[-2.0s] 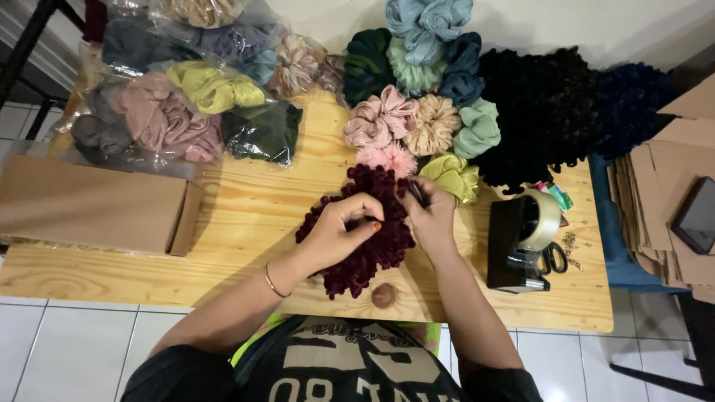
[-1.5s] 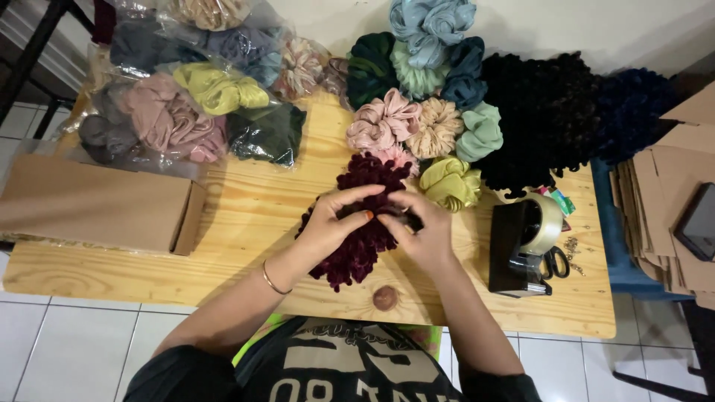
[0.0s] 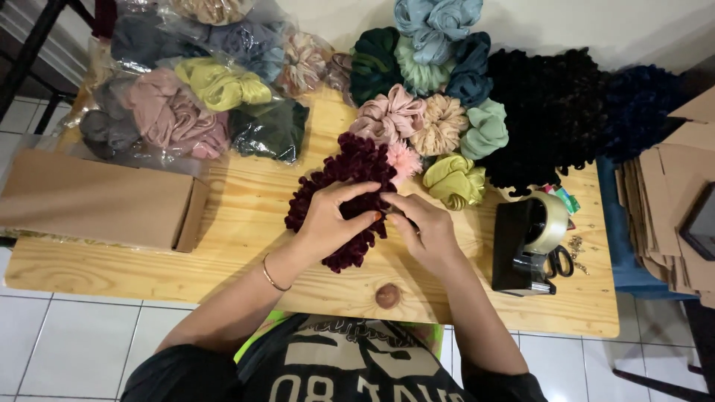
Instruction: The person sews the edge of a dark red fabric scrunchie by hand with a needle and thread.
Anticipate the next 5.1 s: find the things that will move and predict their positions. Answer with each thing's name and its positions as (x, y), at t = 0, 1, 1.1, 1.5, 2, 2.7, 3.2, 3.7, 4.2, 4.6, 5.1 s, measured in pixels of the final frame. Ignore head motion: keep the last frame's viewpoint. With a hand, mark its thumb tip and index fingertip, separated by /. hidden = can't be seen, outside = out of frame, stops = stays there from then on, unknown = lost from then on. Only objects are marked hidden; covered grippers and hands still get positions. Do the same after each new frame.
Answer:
small black thread snips: (401, 217) (409, 218) (411, 216) (421, 207) (405, 222) (390, 211) (427, 197) (397, 215) (406, 215) (385, 213) (396, 213)
left hand: (377, 213)/(380, 182) (381, 217)/(384, 179) (380, 216)/(381, 178) (373, 194)/(378, 177) (375, 197)/(378, 178) (380, 205)/(386, 182) stops
right hand: (391, 213)/(381, 196) (401, 212)/(389, 203) (414, 200)/(401, 190) (417, 200)/(398, 186) (388, 221)/(379, 210) (392, 214)/(382, 198) (420, 191)/(422, 189) (389, 211)/(389, 203) (402, 218)/(388, 201) (386, 219)/(378, 201) (405, 204)/(393, 207)

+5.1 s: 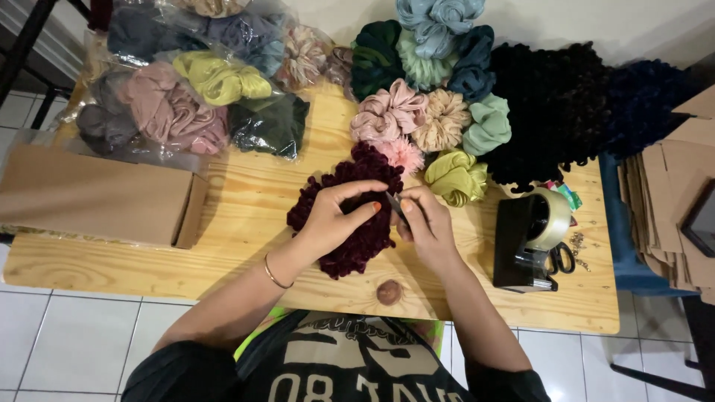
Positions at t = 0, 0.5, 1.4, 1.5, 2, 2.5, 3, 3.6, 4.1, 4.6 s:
small black thread snips: (398, 209) (392, 220) (412, 215) (404, 214) (397, 216) (427, 209) (417, 201) (397, 208) (435, 205) (417, 198)
left hand: (380, 202)/(388, 182) (382, 210)/(381, 205) (381, 209)/(383, 163) (377, 199)/(380, 162) (379, 204)/(380, 168) (374, 229)/(373, 193) (377, 216)/(371, 165) (370, 220)/(364, 195) (374, 207)/(379, 196) (370, 210)/(382, 201)
right hand: (408, 200)/(395, 202) (396, 201)/(386, 210) (402, 206)/(388, 190) (398, 209)/(383, 196) (389, 214)/(384, 201) (399, 209)/(411, 184) (397, 197)/(402, 188) (370, 212)/(390, 185) (418, 193)/(419, 180) (399, 190)/(399, 186)

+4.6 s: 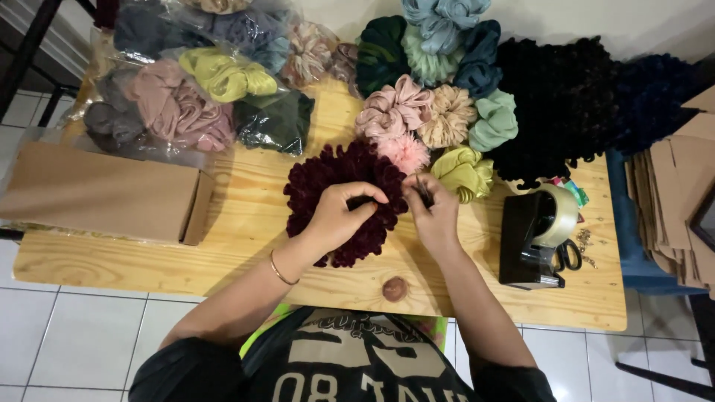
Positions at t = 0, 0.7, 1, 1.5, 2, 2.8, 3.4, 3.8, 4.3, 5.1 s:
small black thread snips: (423, 194) (421, 196) (417, 201) (411, 208) (412, 203) (424, 197) (410, 209) (399, 209) (410, 206) (415, 204)
left hand: (377, 206)/(388, 197) (384, 211)/(392, 201) (379, 206)/(385, 181) (377, 208)/(383, 179) (376, 206)/(383, 172) (366, 205)/(384, 171) (380, 197)/(380, 176) (384, 209)/(371, 167) (379, 195)/(367, 170) (382, 201)/(387, 179)
right hand: (405, 186)/(405, 182) (396, 190)/(402, 184) (413, 200)/(396, 179) (397, 203)/(390, 194) (401, 196)/(392, 182) (411, 190)/(402, 176) (398, 205)/(389, 193) (387, 209)/(388, 187) (388, 199)/(388, 193) (392, 196)/(396, 186)

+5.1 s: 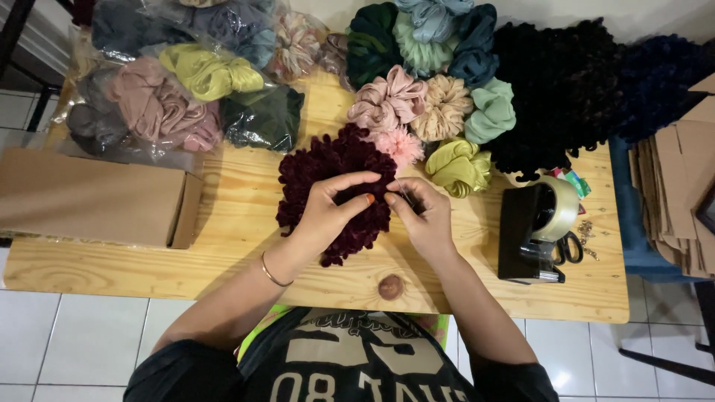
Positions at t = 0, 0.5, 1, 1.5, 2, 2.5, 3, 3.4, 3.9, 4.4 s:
dark red looped scrunchie: (335, 193) (336, 198) (315, 184) (323, 199) stops
small black thread snips: (410, 201) (397, 217) (427, 202) (395, 212) (391, 209) (386, 211) (405, 217) (401, 205) (405, 216) (402, 216)
left hand: (374, 199)/(380, 176) (375, 195)/(381, 178) (357, 205)/(375, 193) (367, 202)/(380, 183) (363, 204)/(376, 186) (363, 204)/(376, 185) (364, 202)/(373, 171) (366, 205)/(373, 175) (365, 199)/(368, 181) (365, 204)/(370, 172)
right hand: (386, 193)/(389, 182) (378, 215)/(374, 199) (414, 199)/(404, 181) (388, 211)/(377, 195) (392, 207)/(378, 199) (383, 212)/(375, 197) (390, 207)/(383, 194) (389, 200)/(385, 181) (391, 219)/(379, 203) (392, 208)/(384, 201)

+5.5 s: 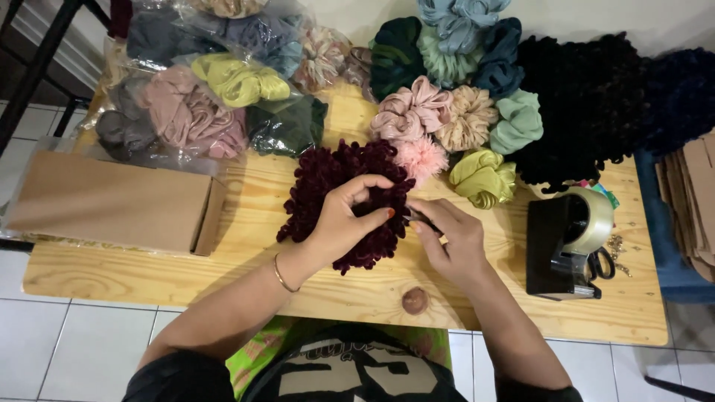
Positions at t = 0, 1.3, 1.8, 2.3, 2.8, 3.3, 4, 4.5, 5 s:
small black thread snips: (425, 221) (434, 227) (451, 216) (431, 217) (437, 218) (427, 220) (420, 222) (419, 222) (408, 221)
left hand: (392, 211)/(392, 184) (397, 218)/(391, 193) (393, 217)/(388, 187) (398, 221)/(397, 192) (392, 211)/(396, 199) (390, 212)/(396, 201) (394, 219)/(400, 190) (399, 227)/(402, 191) (398, 227)/(402, 190)
right hand: (412, 220)/(407, 204) (417, 235)/(404, 211) (428, 211)/(426, 193) (412, 211)/(411, 207) (422, 213)/(409, 199) (414, 214)/(401, 200) (408, 216)/(399, 200) (411, 218)/(402, 206) (405, 221)/(398, 208)

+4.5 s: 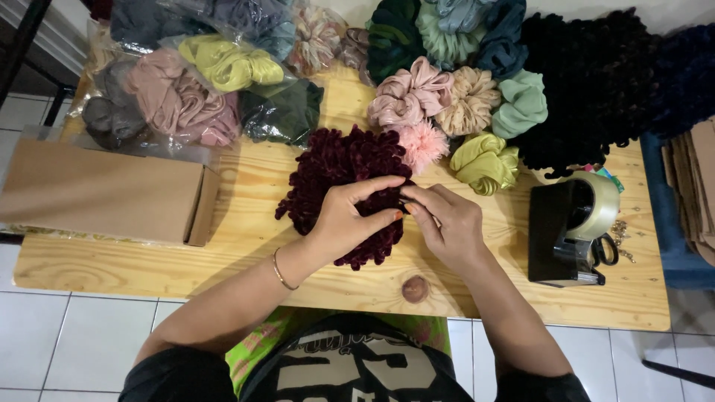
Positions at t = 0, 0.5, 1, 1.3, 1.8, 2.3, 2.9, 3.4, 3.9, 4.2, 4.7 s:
small black thread snips: (421, 209) (410, 208) (408, 207) (425, 203) (409, 207) (440, 200) (425, 210) (426, 211) (427, 206) (438, 210) (430, 207)
right hand: (413, 205)/(404, 192) (406, 208)/(400, 194) (404, 208)/(400, 192) (412, 198)/(408, 182) (402, 207)/(397, 189) (429, 193)/(421, 178) (411, 203)/(403, 195) (413, 205)/(402, 192) (415, 205)/(407, 188) (423, 197)/(413, 190) (413, 201)/(408, 187)

